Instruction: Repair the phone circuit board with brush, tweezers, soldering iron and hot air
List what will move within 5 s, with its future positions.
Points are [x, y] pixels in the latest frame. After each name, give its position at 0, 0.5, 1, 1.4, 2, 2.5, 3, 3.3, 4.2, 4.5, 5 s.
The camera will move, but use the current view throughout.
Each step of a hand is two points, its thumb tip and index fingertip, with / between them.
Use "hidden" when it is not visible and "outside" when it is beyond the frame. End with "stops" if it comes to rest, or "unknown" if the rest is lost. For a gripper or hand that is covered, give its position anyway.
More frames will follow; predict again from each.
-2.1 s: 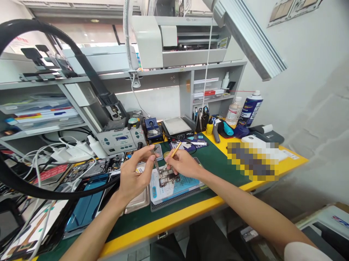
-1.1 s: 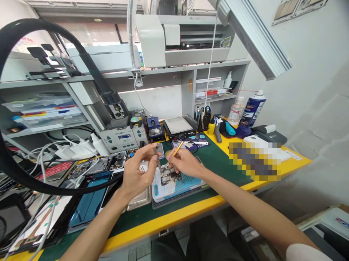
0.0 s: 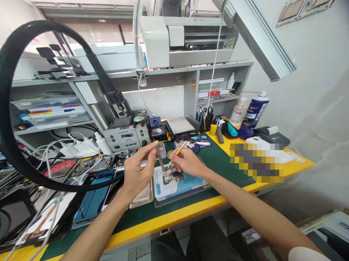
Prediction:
right hand: [169, 156]/[171, 160] [169, 156]/[172, 160] [167, 156]/[172, 161] [167, 157]/[172, 162] [166, 158]/[172, 163] [165, 159]/[172, 163] [164, 160]/[171, 164] [167, 157]/[172, 163] [165, 160]/[171, 170] [166, 160]/[171, 169] [166, 160]/[171, 166]

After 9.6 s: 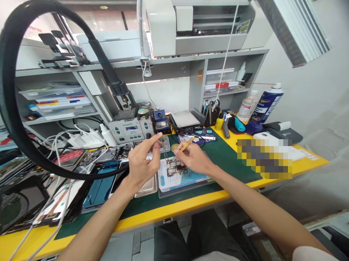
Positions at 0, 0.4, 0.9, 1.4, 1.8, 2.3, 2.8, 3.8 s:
gold-handled brush tool: [185, 146] [185, 147] [184, 147] [184, 147] [186, 146] [185, 147] [185, 147] [181, 153]

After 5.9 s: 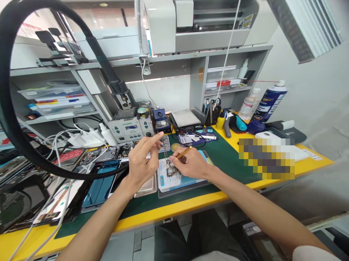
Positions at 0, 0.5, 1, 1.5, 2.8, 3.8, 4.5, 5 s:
gold-handled brush tool: [182, 154] [182, 154] [181, 154] [182, 154] [196, 134] [175, 162] stops
right hand: [172, 158]/[176, 162] [172, 158]/[176, 163] [172, 158]/[176, 162] [172, 157]/[176, 162] [185, 135]/[191, 149] [183, 160]/[184, 163] [187, 159]/[188, 162] [186, 161]/[189, 162]

